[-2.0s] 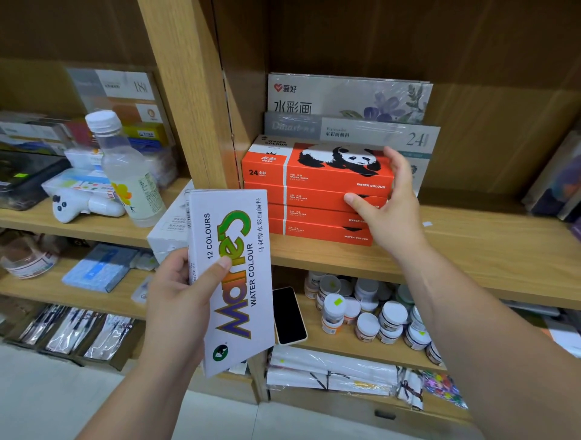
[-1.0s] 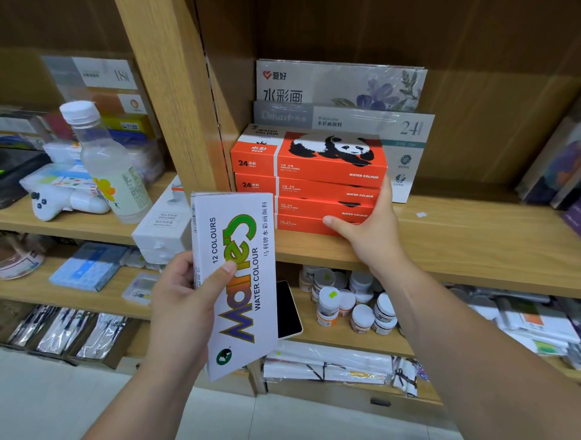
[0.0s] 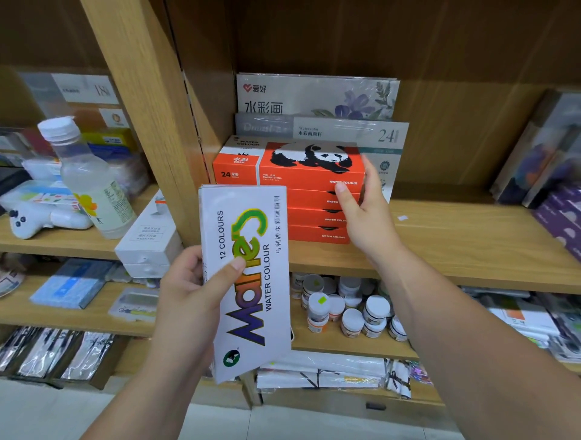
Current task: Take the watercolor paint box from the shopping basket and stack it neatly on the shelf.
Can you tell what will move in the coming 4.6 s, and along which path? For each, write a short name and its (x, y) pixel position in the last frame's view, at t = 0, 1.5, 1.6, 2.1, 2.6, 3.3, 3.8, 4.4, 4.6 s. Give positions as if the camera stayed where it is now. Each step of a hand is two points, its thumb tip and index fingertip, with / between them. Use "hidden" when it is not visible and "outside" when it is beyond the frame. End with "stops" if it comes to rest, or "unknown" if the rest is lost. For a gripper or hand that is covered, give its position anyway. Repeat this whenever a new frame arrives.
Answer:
white Marie's watercolor boxes: (246, 277) (470, 228) (471, 227) (455, 221) (459, 218) (474, 216) (431, 218) (418, 215) (418, 215)
left hand: (238, 263)/(234, 251) (458, 252)/(415, 208) (467, 269)/(417, 212) (394, 252)/(384, 225) (397, 242)/(392, 221) (418, 239)/(406, 222) (369, 249)/(366, 234) (368, 232)/(358, 224) (369, 232)/(360, 220)
right hand: (339, 183)/(359, 156) (509, 212)/(498, 220) (503, 216)/(497, 219) (494, 232)/(499, 219) (488, 247)/(500, 217) (496, 238)/(526, 227) (465, 245)/(482, 223) (451, 245)/(461, 212) (452, 246)/(460, 215)

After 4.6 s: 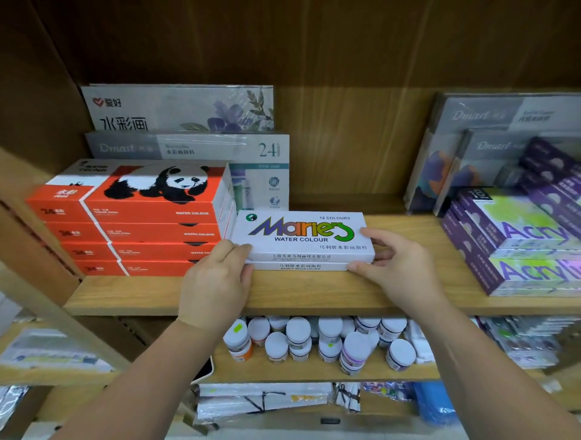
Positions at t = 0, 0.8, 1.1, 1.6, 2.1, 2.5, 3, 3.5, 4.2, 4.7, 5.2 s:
left hand: (246, 262)/(243, 247) (250, 266)/(247, 254) (317, 291)/(306, 272) outside outside outside outside outside outside outside outside
right hand: (348, 268)/(359, 232) (347, 268)/(358, 230) (392, 310)/(404, 294) outside outside outside outside outside outside outside outside

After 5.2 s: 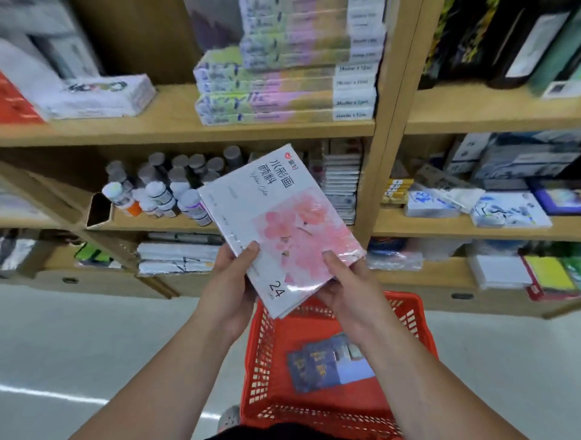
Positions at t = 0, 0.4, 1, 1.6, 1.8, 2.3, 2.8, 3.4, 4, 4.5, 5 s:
pink blossom watercolor boxes: (280, 230) (232, 222) (138, 169) (162, 91) (179, 62) (180, 34) (195, 63) (195, 64) (193, 65) (180, 61) (192, 65)
left hand: (255, 244)/(258, 232) (114, 205)/(149, 203) (6, 180)/(34, 169) (42, 83)/(40, 60) (59, 72)/(57, 54) (90, 91)/(102, 97) (94, 98)/(102, 98) stops
right hand: (322, 258)/(323, 246) (262, 221)/(257, 212) (115, 170)/(125, 137) (147, 81)/(154, 69) (151, 52)/(148, 37) (149, 23)/outside (168, 45)/(189, 41) (169, 68)/(191, 65) (168, 75)/(193, 68) (117, 49)/outside (141, 68)/outside

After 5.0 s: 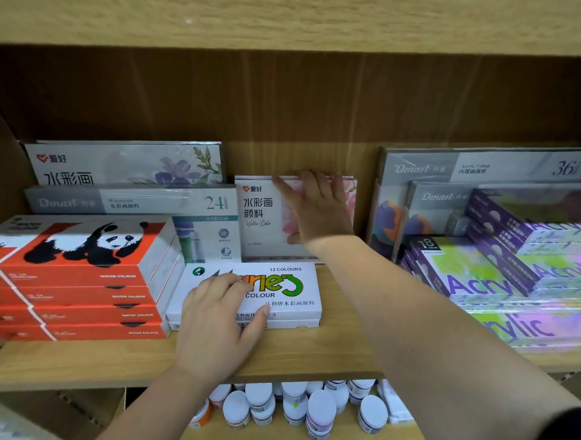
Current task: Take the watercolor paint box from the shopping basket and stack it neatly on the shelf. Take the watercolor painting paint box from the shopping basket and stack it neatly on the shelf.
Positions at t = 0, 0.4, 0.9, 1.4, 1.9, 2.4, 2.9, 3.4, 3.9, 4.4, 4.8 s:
pink blossom watercolor boxes: (293, 218) (309, 217) (310, 217) (310, 215) (310, 216) (316, 213) stops
left hand: (262, 307)/(248, 292) (265, 308)/(250, 292) (276, 327)/(251, 292) (274, 322)/(252, 293) (276, 318)/(251, 294) (272, 334)/(260, 309) outside outside outside outside outside
right hand: (290, 246)/(279, 176) (310, 248)/(300, 179) (302, 253)/(292, 180) (312, 255)/(303, 188) (309, 257)/(308, 196) (362, 394)/(375, 360) outside outside outside outside outside

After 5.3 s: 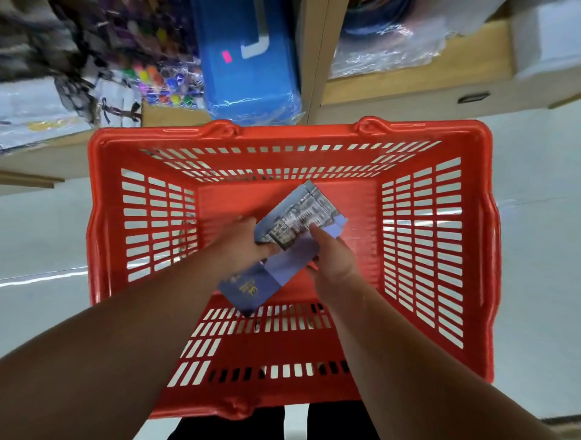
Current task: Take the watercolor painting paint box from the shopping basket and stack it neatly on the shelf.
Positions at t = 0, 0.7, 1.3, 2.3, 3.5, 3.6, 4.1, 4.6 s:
blue cityscape watercolor boxes: (281, 247) (291, 249) (318, 234) hidden hidden hidden hidden hidden
left hand: (278, 249)/(261, 236) (292, 241)/(272, 223) (343, 275)/(303, 221) unknown
right hand: (306, 230)/(307, 228) (313, 232)/(312, 231) (394, 203)/(346, 214) unknown

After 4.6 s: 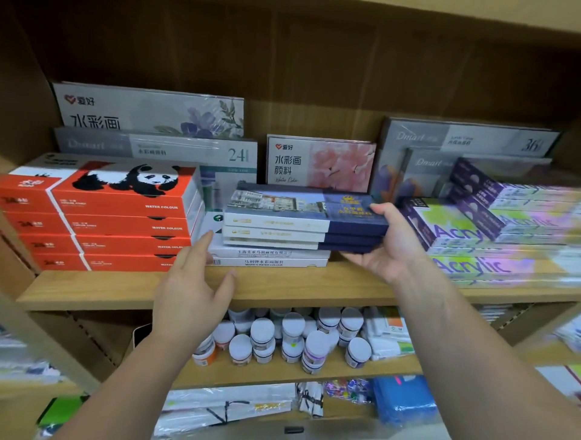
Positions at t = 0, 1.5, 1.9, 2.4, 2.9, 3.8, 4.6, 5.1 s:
white Marie's watercolor boxes: (263, 255) (263, 255) (263, 255) (263, 255) (263, 255) hidden (299, 239) (303, 233)
blue cityscape watercolor boxes: (304, 218) (270, 213) (271, 213) (270, 213) (269, 213) (302, 249) (194, 276) (189, 269)
left hand: (231, 271)/(211, 233) (207, 237)/(188, 253) (212, 242)/(190, 255) (206, 244)/(182, 258) (204, 246)/(184, 262) (232, 226)/(239, 238) (98, 281)/(104, 292) (87, 273)/(99, 277)
right hand: (362, 208)/(352, 212) (307, 237)/(330, 192) (309, 239)/(329, 191) (323, 253)/(331, 221) (352, 211)/(340, 219) (363, 235)/(358, 234) (310, 213)/(308, 223) (312, 219)/(316, 220)

